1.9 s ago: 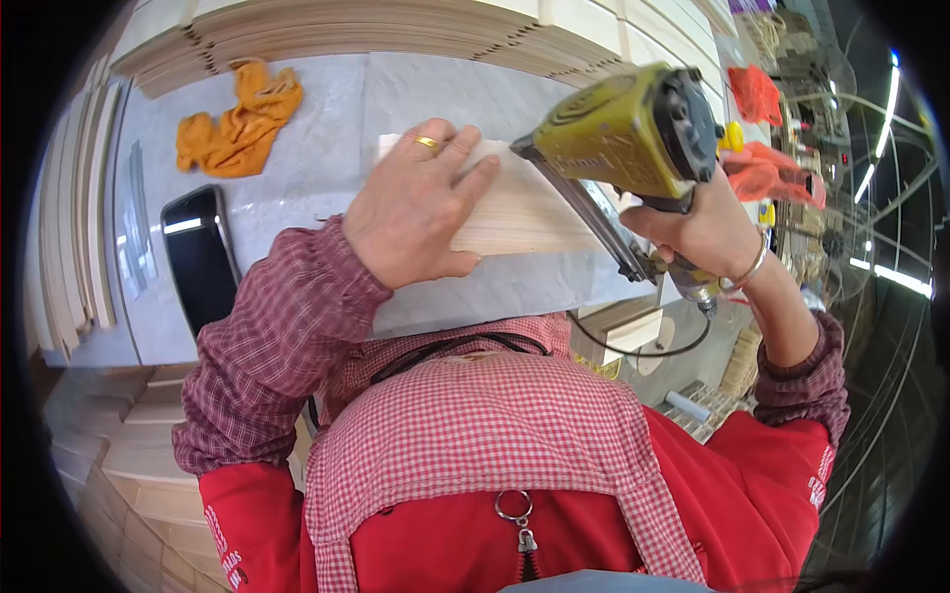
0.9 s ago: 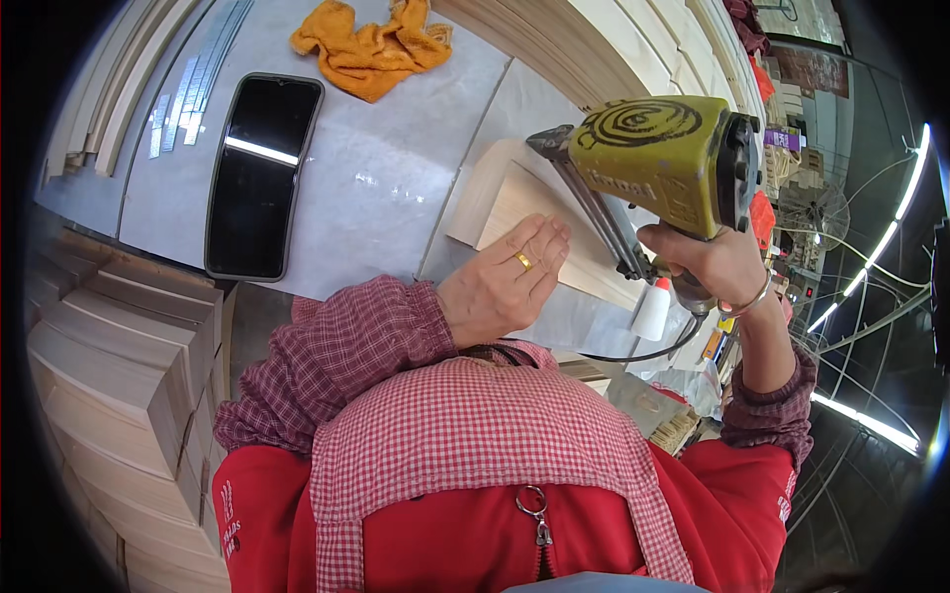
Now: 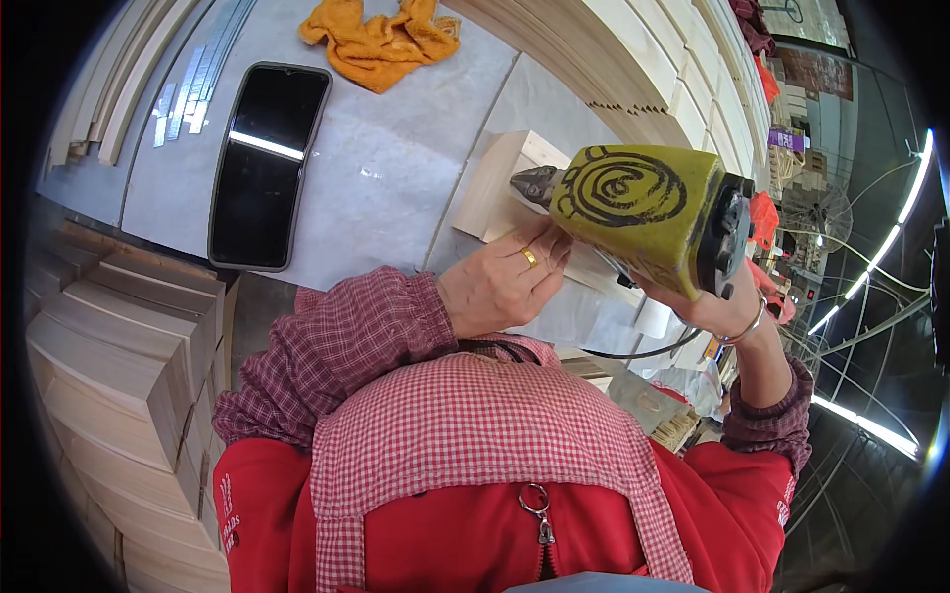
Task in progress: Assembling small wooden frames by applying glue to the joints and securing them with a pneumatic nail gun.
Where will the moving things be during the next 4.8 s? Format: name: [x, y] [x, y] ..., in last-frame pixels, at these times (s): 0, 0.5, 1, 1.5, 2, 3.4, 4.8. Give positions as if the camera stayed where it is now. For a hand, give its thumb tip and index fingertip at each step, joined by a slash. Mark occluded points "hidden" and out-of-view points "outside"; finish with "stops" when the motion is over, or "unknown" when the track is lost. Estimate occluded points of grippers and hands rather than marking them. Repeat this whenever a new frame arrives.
yellow pneumatic nail gun: [638, 222] [634, 235] [630, 272] [627, 277] [703, 341] [684, 328] hidden
assembled wooden box: [531, 200] [523, 211] [540, 192] [546, 192] [590, 230] [613, 249] [247, 167]
left hand: [545, 277]/[559, 253] [537, 291]/[555, 270] [522, 303]/[547, 285] [517, 297]/[536, 285] [575, 282]/[594, 269] [583, 281]/[642, 258] [438, 449]/[404, 469]
right hand: [645, 284]/[648, 248] [646, 302]/[644, 270] [640, 339]/[637, 295] [642, 331]/[642, 290] [688, 349]/[691, 352] [677, 327]/[696, 321] [415, 210]/[384, 139]

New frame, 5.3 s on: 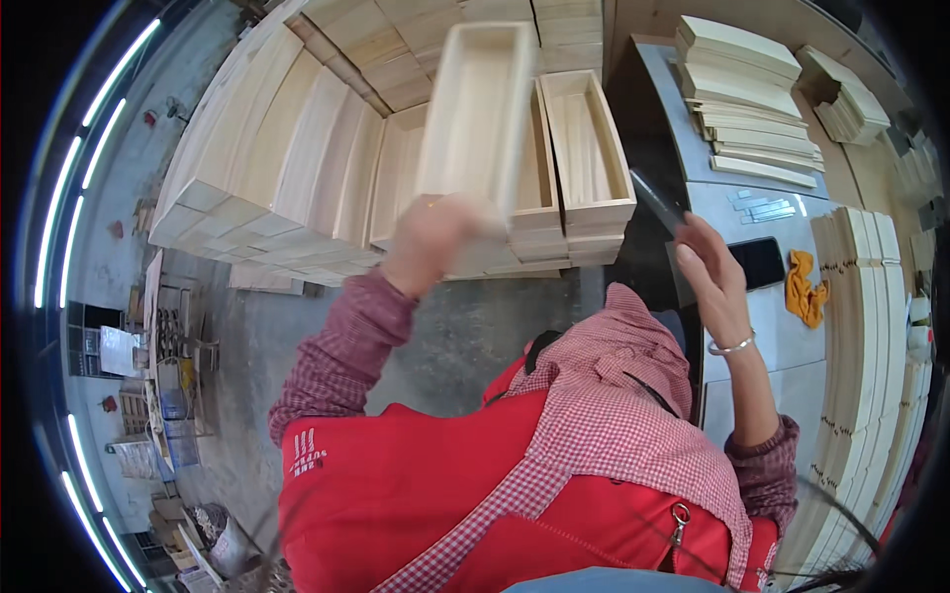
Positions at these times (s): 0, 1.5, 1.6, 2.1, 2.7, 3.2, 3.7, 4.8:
grooved foldable wooden frame strip: hidden [899, 406] [899, 406] [894, 420] [885, 406] [856, 434] [782, 490] [802, 458]
left hand: [468, 229]/[470, 220] [844, 307]/[860, 285] [868, 322]/[881, 304] [889, 335]/[889, 321] [871, 339]/[882, 336] [848, 270]/[844, 281] [796, 269]/[792, 268] [770, 357]/[781, 342]
right hand: [682, 252]/[687, 216] [790, 515]/[793, 502] [786, 539]/[789, 527] [845, 538]/[840, 526] [841, 542]/[837, 545] outside/[760, 590] [711, 589]/[713, 583] [773, 535]/[802, 526]

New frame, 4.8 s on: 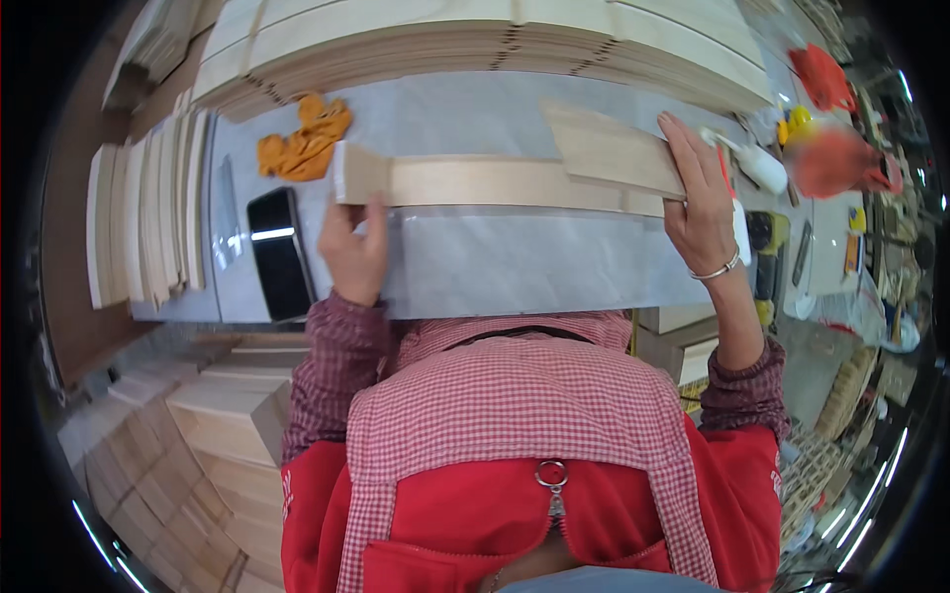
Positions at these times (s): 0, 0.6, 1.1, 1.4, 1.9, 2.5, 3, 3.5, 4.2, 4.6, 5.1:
grooved foldable wooden frame strip: [512, 178] [440, 188] [416, 191] [415, 191] [410, 193] [413, 196] [387, 204] [420, 195] [425, 195] [436, 192] [471, 192]
left hand: [378, 201]/[357, 184] [402, 220]/[375, 152] [413, 225]/[395, 148] [418, 223]/[398, 148] [420, 223]/[401, 145] [429, 223]/[409, 143] [428, 218]/[408, 144] [431, 222]/[417, 146] [411, 181]/[408, 180] [406, 180]/[404, 185] [400, 179]/[402, 182]
right hand: [662, 171]/[662, 122] [556, 217]/[531, 140] [538, 219]/[512, 137] [537, 218]/[511, 137] [544, 218]/[515, 137] [554, 218]/[526, 136] unknown

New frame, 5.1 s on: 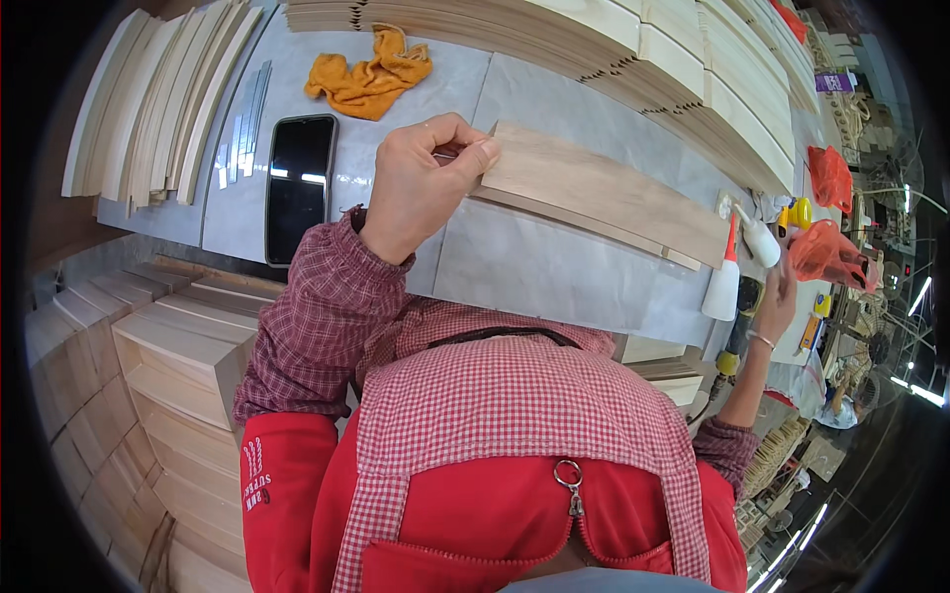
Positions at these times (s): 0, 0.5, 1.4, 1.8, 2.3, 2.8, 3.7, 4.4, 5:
yellow pneumatic nail gun: [741, 314] [745, 306] [770, 315] [800, 251] [494, 84] [507, 85] [594, 180] [609, 209] [787, 321]
grooved foldable wooden frame strip: [594, 193] [599, 194] [608, 199] [598, 190] [577, 186] [558, 184] [539, 171] [532, 164] [604, 203]
left hand: [488, 151]/[487, 155] [485, 154]/[481, 156] [481, 157]/[479, 159] [494, 159]/[492, 165] [501, 161]/[498, 166] [502, 162]/[496, 168] [501, 162]/[501, 164] [501, 158]/[496, 167] [468, 148]/[467, 150]
right hand: [764, 276]/[782, 261] [738, 316]/[765, 307] [750, 328]/[756, 327] [797, 295]/[793, 298] [661, 234]/[652, 194] [653, 226]/[644, 186] [654, 288]/[656, 267] [638, 299]/[641, 272] [769, 330]/[772, 333]

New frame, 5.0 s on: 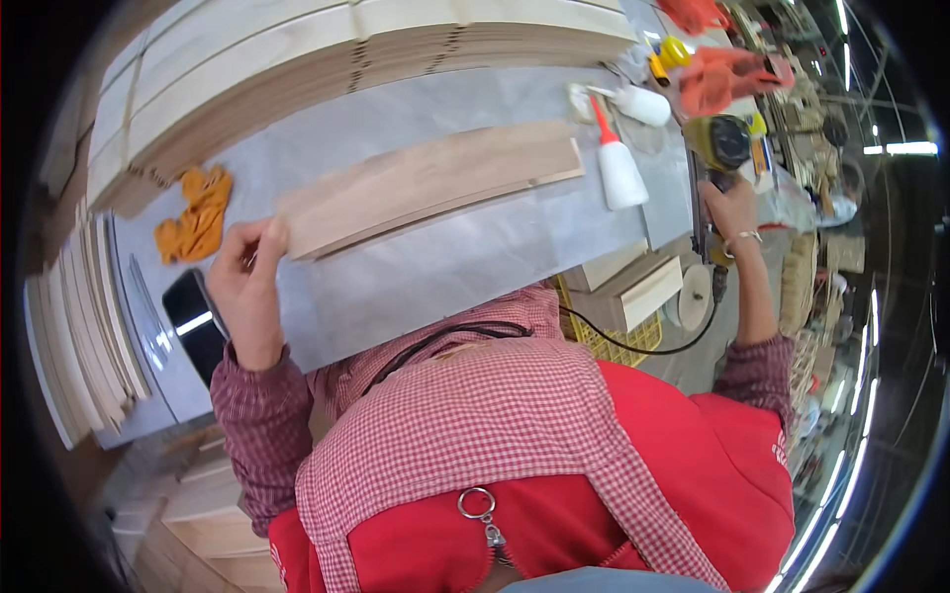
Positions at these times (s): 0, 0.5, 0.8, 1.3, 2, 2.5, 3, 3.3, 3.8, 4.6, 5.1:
yellow pneumatic nail gun: [717, 166] [678, 179] [688, 193] stops
grooved foldable wooden frame strip: [427, 185] [421, 186] [415, 186] [427, 174] [428, 186] [425, 204] [439, 202] [438, 202] [436, 203] [438, 202] [445, 203]
left hand: [277, 231]/[280, 232] [251, 241]/[255, 238] [245, 243]/[249, 240] [246, 240]/[247, 238] [249, 236]/[248, 231] [238, 233]/[235, 218] [522, 247]/[515, 157] [527, 240]/[514, 158] [524, 239]/[520, 161] [511, 237]/[516, 165] [500, 235]/[511, 165]
right hand: [705, 185]/[712, 185] [668, 194]/[687, 190] [637, 191]/[644, 179] [559, 161]/[549, 169] [541, 186]/[547, 181] [528, 221]/[546, 174] [506, 235]/[517, 163] [505, 238]/[510, 170] [501, 236]/[505, 166] [495, 236]/[499, 173] [491, 235]/[491, 167]

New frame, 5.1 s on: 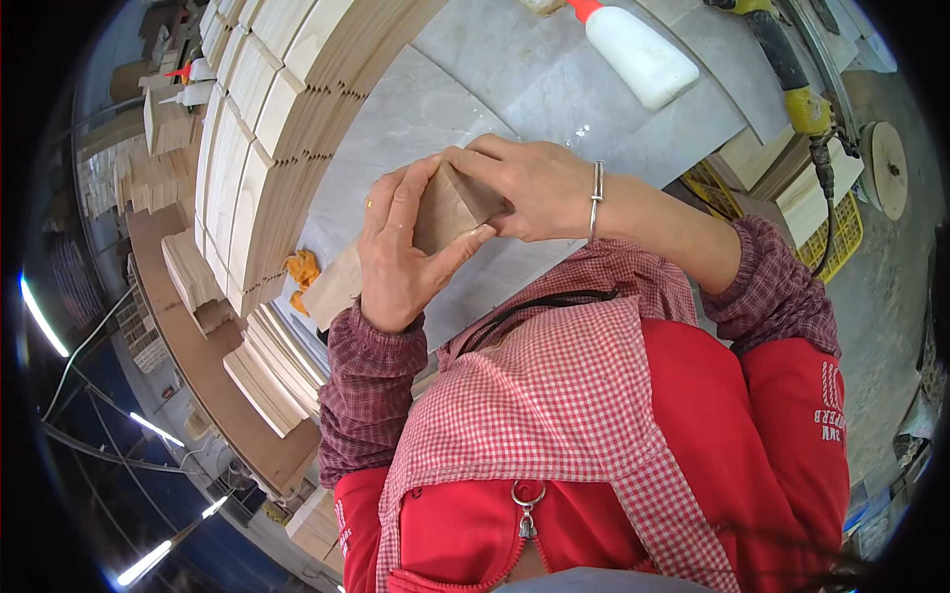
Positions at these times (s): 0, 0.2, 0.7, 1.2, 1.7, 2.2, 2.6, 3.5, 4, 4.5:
yellow pneumatic nail gun: [775, 44] [775, 44] [775, 44] [775, 44] [775, 44] [775, 44] [775, 44] [775, 44] [775, 44] [763, 8]
grooved foldable wooden frame strip: [398, 240] [398, 242] [399, 237] [399, 237] [394, 239] [385, 254] [367, 272] [380, 275] [379, 274] [373, 260]
left hand: [481, 231]/[439, 162] [480, 230]/[437, 162] [475, 234]/[436, 163] [477, 236]/[434, 164] [486, 245]/[455, 166] [492, 284]/[492, 213] [466, 305]/[471, 243] [468, 286]/[445, 277] [467, 286]/[444, 278] [475, 277]/[452, 273]
right hand: [502, 215]/[452, 155] [498, 220]/[456, 161] [460, 211]/[455, 170] [457, 209]/[452, 168] [474, 216]/[464, 172] [499, 242]/[489, 220] [470, 260]/[462, 247] [466, 255]/[442, 235] [459, 251]/[439, 243] [778, 58]/[788, 16]

